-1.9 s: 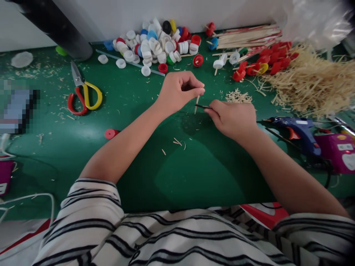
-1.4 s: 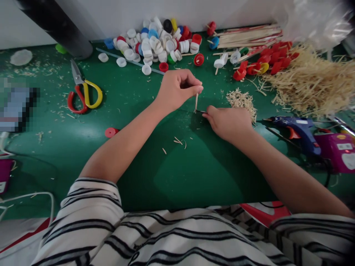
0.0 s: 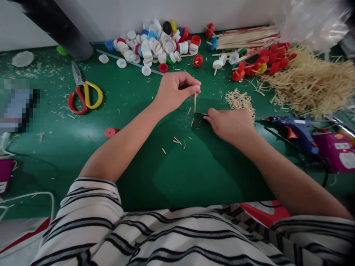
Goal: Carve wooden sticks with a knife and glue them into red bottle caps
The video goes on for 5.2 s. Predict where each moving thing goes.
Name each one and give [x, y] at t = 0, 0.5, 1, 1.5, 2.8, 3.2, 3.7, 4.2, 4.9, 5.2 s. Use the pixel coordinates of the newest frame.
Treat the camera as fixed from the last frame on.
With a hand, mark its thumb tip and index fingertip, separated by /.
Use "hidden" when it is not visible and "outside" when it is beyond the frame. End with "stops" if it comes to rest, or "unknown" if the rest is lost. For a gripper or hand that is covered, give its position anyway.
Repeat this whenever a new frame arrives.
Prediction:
black carving knife: [204, 115] [205, 108] [203, 115] [205, 107] [203, 114] [204, 107] [203, 111] [205, 107] [203, 113] [203, 106]
right hand: [207, 117]/[212, 119] [206, 109]/[210, 110] [206, 117]/[211, 118] [205, 110]/[210, 111] [204, 116]/[208, 117] [205, 108]/[209, 110] [204, 114]/[209, 115] [205, 110]/[209, 111] [204, 114]/[208, 114] [209, 109]/[202, 104]

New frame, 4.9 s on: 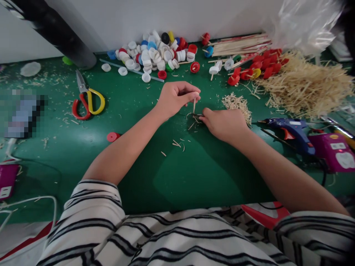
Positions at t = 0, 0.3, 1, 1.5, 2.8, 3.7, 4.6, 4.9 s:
black carving knife: [201, 116] [201, 109] [200, 116] [201, 118] [199, 111] [202, 109] [203, 120] [206, 121]
left hand: [199, 94]/[199, 93] [198, 94]/[199, 93] [197, 91]/[196, 92] [198, 93]/[197, 93] [197, 95]/[197, 94] [199, 94]/[199, 93] [198, 97]/[199, 96] [195, 83]/[194, 85]
right hand: [202, 117]/[206, 116] [207, 112]/[200, 107] [206, 118]/[200, 117] [206, 117]/[201, 116] [206, 112]/[201, 112] [208, 111]/[203, 111] [209, 120]/[204, 120] [211, 120]/[208, 123]

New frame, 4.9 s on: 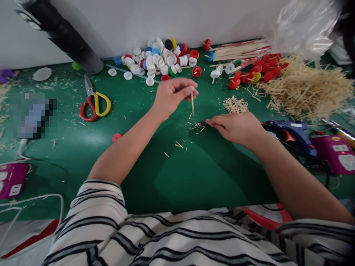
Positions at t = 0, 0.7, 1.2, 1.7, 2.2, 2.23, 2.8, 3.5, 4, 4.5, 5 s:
short wooden stick: [192, 103] [197, 110] [199, 111] [198, 107] [199, 108] [199, 107] [199, 108] [197, 108] [199, 109] stops
black carving knife: [207, 123] [204, 115] [209, 116] [205, 110] [204, 110] [204, 110] [203, 113] [204, 115] [208, 112] [204, 115] [205, 116]
left hand: [196, 87]/[195, 88] [202, 101]/[202, 100] [200, 106]/[204, 107] [199, 99]/[204, 100] [204, 98]/[204, 99] [204, 98]/[204, 99] [200, 99]/[201, 100] [199, 98]/[200, 98] [199, 99]/[205, 99] [200, 100]/[205, 101] [202, 105]/[205, 106]
right hand: [212, 123]/[209, 125] [209, 115]/[206, 116] [214, 117]/[211, 119] [209, 111]/[208, 114] [210, 111]/[206, 112] [209, 111]/[206, 112] [208, 113]/[205, 114] [209, 116]/[206, 117] [213, 113]/[209, 113] [209, 115]/[206, 116] [211, 116]/[209, 118]

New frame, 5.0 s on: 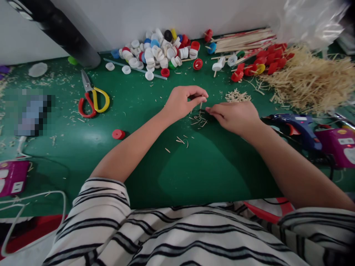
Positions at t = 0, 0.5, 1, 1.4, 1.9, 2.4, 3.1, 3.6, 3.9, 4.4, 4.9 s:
left hand: [204, 100]/[207, 100] [206, 96]/[209, 98] [201, 93]/[204, 92] [203, 94]/[206, 94] [205, 95]/[208, 95] [202, 95]/[207, 94] [202, 95]/[207, 96] [204, 96]/[210, 96] [201, 95]/[205, 96] stops

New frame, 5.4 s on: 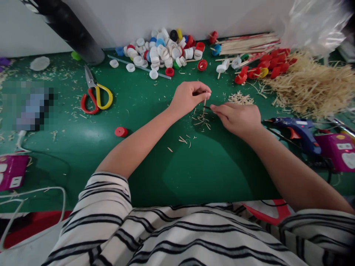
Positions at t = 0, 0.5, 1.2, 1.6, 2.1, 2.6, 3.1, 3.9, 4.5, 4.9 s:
right hand: [216, 110]/[213, 111] [217, 112]/[214, 113] [219, 113]/[216, 115] [220, 112]/[215, 111] [215, 111]/[217, 112] [213, 110]/[220, 116] [209, 110]/[225, 121] [216, 110]/[209, 110] [216, 108]/[211, 111] [215, 111]/[211, 113]

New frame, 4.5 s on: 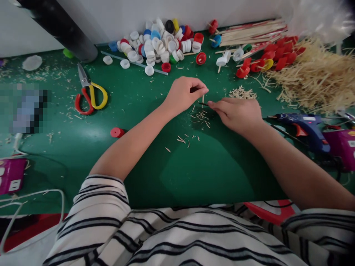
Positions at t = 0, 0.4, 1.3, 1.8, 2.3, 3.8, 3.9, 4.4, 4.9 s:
black carving knife: [209, 106] [209, 108] [209, 109] [209, 106] [211, 109] [217, 111] [217, 110] [218, 107] [215, 106]
left hand: [209, 90]/[204, 94] [207, 90]/[203, 94] [203, 90]/[206, 94] [204, 90]/[208, 94] [201, 91]/[206, 95] [201, 84]/[207, 87] [203, 88]/[208, 91] [208, 94]/[211, 97] [204, 90]/[206, 93]
right hand: [215, 105]/[211, 108] [214, 108]/[211, 110] [214, 109]/[210, 111] [215, 106]/[212, 109] [216, 110]/[212, 111] [220, 111]/[214, 110] [220, 111]/[214, 109] [217, 110]/[213, 106] [217, 106]/[213, 106]

